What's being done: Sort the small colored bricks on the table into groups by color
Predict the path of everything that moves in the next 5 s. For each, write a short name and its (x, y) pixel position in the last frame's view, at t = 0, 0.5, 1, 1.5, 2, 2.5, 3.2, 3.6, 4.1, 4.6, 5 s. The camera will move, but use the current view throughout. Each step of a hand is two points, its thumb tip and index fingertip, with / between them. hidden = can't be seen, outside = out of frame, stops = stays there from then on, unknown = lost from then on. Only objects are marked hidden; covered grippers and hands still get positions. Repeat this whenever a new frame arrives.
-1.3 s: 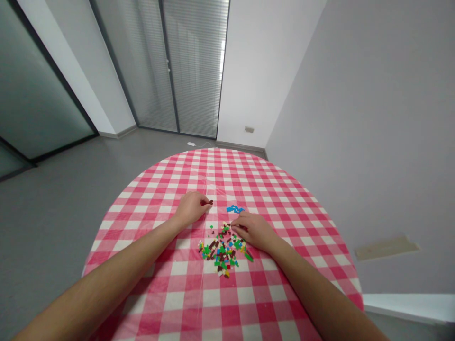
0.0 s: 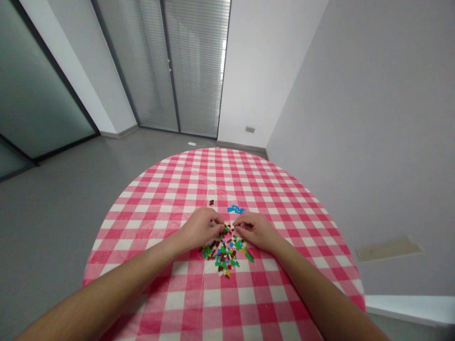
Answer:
small dark brown brick: (234, 225) (233, 225) (233, 224) (203, 200) (208, 201) stops
tiny dark brown brick: hidden hidden hidden hidden hidden (234, 224) (233, 223) (231, 224) (229, 225) (218, 204) (217, 201)
left hand: (223, 225)/(225, 231) (232, 226)/(232, 234) (232, 226)/(231, 232) (203, 201)/(204, 203) (209, 203)/(208, 205) (207, 205)/(207, 206) (220, 228)/(223, 232) (234, 228)/(231, 236) (228, 228)/(229, 234) (217, 205)/(218, 206) (217, 202)/(218, 203)

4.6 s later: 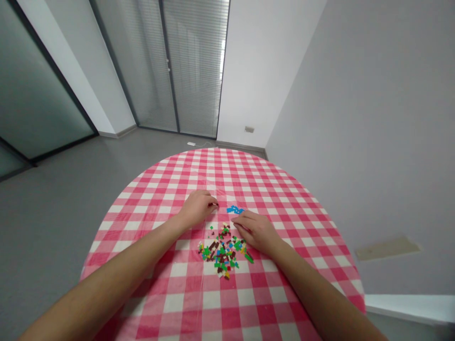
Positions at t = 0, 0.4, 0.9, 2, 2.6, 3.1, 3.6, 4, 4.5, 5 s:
small dark brown brick: hidden hidden hidden (229, 229) (225, 229) (211, 211) stops
left hand: (217, 205)/(218, 207) (217, 203)/(218, 203) (213, 207)/(215, 206) (219, 229)/(222, 232) (227, 235)/(224, 235) (210, 214)/(213, 216) (207, 211)/(210, 213) (206, 210)/(207, 211) (207, 214)/(205, 216) (208, 215)/(208, 215)
right hand: (237, 226)/(230, 223) (238, 225)/(232, 222) (236, 226)/(231, 225) (232, 229)/(229, 230) (231, 235)/(226, 234) (234, 229)/(228, 221) stops

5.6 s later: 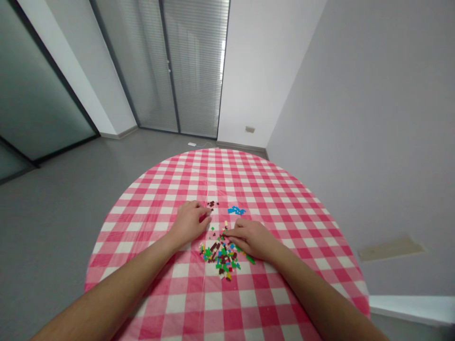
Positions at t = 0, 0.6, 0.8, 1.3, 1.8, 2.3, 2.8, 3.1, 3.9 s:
small dark brown brick: (226, 237) (228, 236) (229, 234) (228, 234) (230, 231) (229, 233) (209, 211) stops
left hand: (210, 216)/(211, 213) (210, 216)/(212, 213) (210, 216)/(211, 213) (209, 215)/(211, 213) (226, 236)/(231, 234) (229, 237)/(231, 238) (208, 211)/(209, 211) (207, 211)/(210, 211) (202, 217)/(210, 213)
right hand: (231, 239)/(223, 235) (231, 237)/(228, 238) (233, 236)/(229, 237) (231, 237)/(227, 237) (230, 232)/(229, 234) (229, 234)/(228, 239) (235, 226)/(235, 234) stops

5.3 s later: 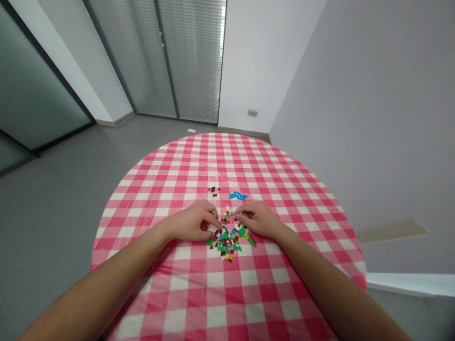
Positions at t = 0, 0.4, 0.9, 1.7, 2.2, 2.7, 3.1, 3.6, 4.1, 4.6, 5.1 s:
long dark brown brick: (215, 231) (216, 232) (215, 231) (216, 229) (207, 195) (204, 192) (204, 193) (206, 194) (206, 194) (206, 193) (203, 190)
left hand: (213, 233)/(223, 232) (217, 239)/(220, 235) (218, 236)/(224, 235) (216, 232)/(219, 236) (204, 198)/(205, 201) (203, 195)/(205, 196) (201, 196)/(206, 196) (202, 197)/(205, 198) (205, 196)/(207, 196) (206, 195)/(205, 197) (205, 192)/(201, 198)
right hand: (237, 216)/(234, 218) (236, 215)/(234, 218) (236, 216)/(235, 220) (241, 213)/(239, 215) (243, 211)/(239, 213) (254, 196)/(252, 195) (252, 197)/(255, 187) stops

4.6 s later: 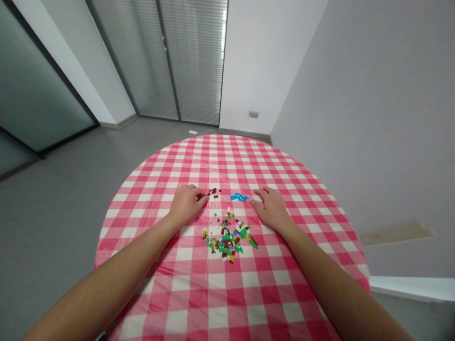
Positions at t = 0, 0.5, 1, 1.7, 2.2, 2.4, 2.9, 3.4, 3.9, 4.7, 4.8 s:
tiny dark brown brick: (219, 221) (219, 221) (219, 221) (219, 221) (219, 221) (219, 220) (220, 218) (209, 197) stops
left hand: (208, 196)/(206, 199) (207, 193)/(202, 199) (206, 196)/(205, 195) (205, 196)/(207, 192) (217, 217)/(220, 217) (220, 223)/(225, 222) (221, 218)/(222, 220) (209, 200)/(210, 200) (207, 204)/(208, 205) (208, 204)/(209, 200) (208, 204)/(210, 199)

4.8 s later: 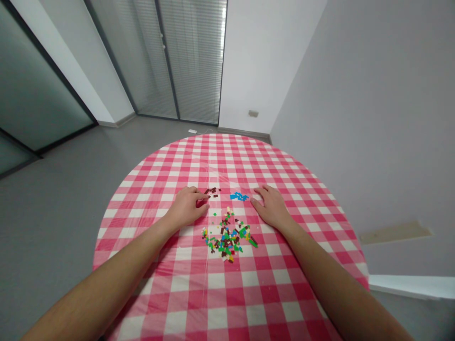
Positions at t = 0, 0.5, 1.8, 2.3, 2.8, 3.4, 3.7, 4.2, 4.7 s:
left hand: (208, 204)/(209, 199) (207, 204)/(211, 200) (220, 224)/(226, 226) (221, 243)/(226, 245) (221, 238)/(224, 241) (221, 235)/(224, 237) stops
right hand: (252, 198)/(255, 190) (252, 198)/(255, 189) (244, 228)/(239, 229) (245, 238)/(238, 237) (240, 235)/(236, 236) (237, 236)/(234, 233) (235, 236)/(231, 234) (234, 230)/(234, 232) (234, 233)/(232, 235)

